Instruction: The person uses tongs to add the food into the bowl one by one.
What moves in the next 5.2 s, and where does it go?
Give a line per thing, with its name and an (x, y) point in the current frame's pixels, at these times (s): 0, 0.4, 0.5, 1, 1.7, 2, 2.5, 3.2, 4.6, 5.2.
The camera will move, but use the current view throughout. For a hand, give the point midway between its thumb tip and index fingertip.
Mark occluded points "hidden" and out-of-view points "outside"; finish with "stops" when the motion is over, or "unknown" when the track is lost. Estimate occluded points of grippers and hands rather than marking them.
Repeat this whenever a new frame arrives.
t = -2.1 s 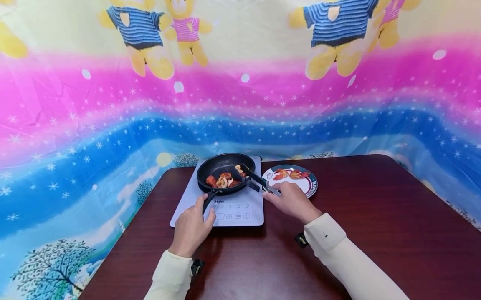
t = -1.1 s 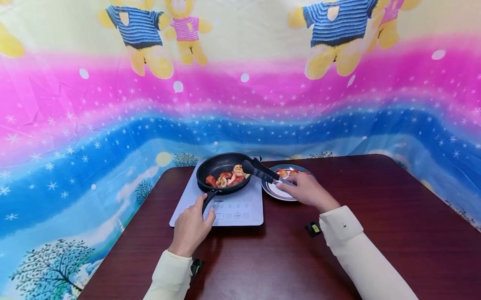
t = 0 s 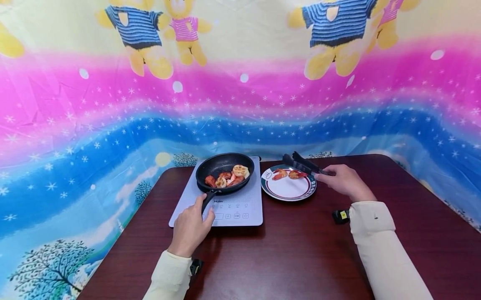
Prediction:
black and steel tongs: (307, 166) (312, 170) (313, 171) (314, 174) (313, 180) (312, 181) (312, 178) stops
right hand: (321, 175) (327, 178) (328, 179) (330, 181) (331, 186) (330, 188) (328, 186) (323, 188) (321, 192) (322, 186)

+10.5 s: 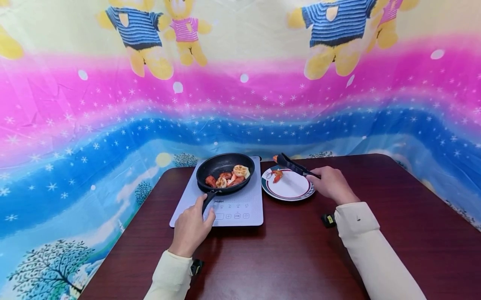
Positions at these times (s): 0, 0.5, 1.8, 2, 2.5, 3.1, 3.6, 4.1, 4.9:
black and steel tongs: (298, 167) (276, 166) (256, 182) (258, 181) (263, 177) (275, 171) (287, 167) (293, 169) (288, 181)
orange shrimp with red tail: (277, 158) (254, 154) (232, 178) stops
right hand: (311, 176) (291, 174) (268, 192) (269, 190) (275, 187) (288, 179) (301, 176) (308, 178) (303, 188)

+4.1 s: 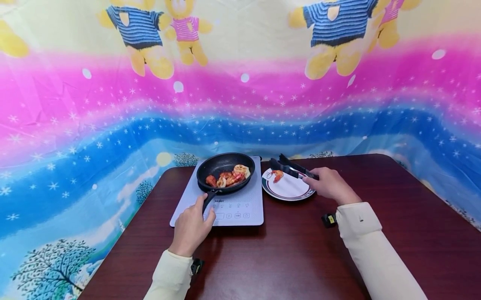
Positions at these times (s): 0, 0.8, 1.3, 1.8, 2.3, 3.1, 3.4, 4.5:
black and steel tongs: (294, 169) (288, 181) (294, 180) (304, 180) (309, 178) (299, 179) (296, 177) (294, 179)
right hand: (309, 178) (303, 188) (311, 187) (321, 189) (325, 188) (314, 186) (311, 189) (308, 193)

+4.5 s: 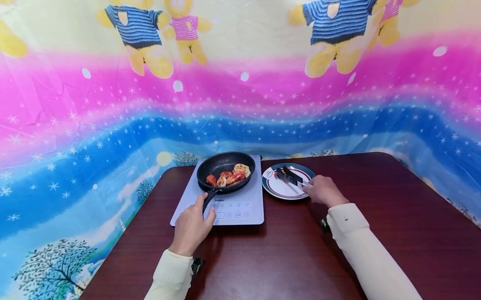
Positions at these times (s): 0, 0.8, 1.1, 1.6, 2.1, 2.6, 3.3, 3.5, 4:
black and steel tongs: (294, 178) (296, 172) (294, 168) (281, 164) (262, 168) (258, 171) (261, 173) (263, 171) (279, 165)
orange shrimp with red tail: (280, 173) (278, 171) (276, 167) (262, 156) (240, 159) (237, 163) (237, 169) stops
right hand: (308, 192) (314, 180) (312, 176) (298, 173) (278, 176) (274, 181) (277, 182) (279, 180) (298, 172)

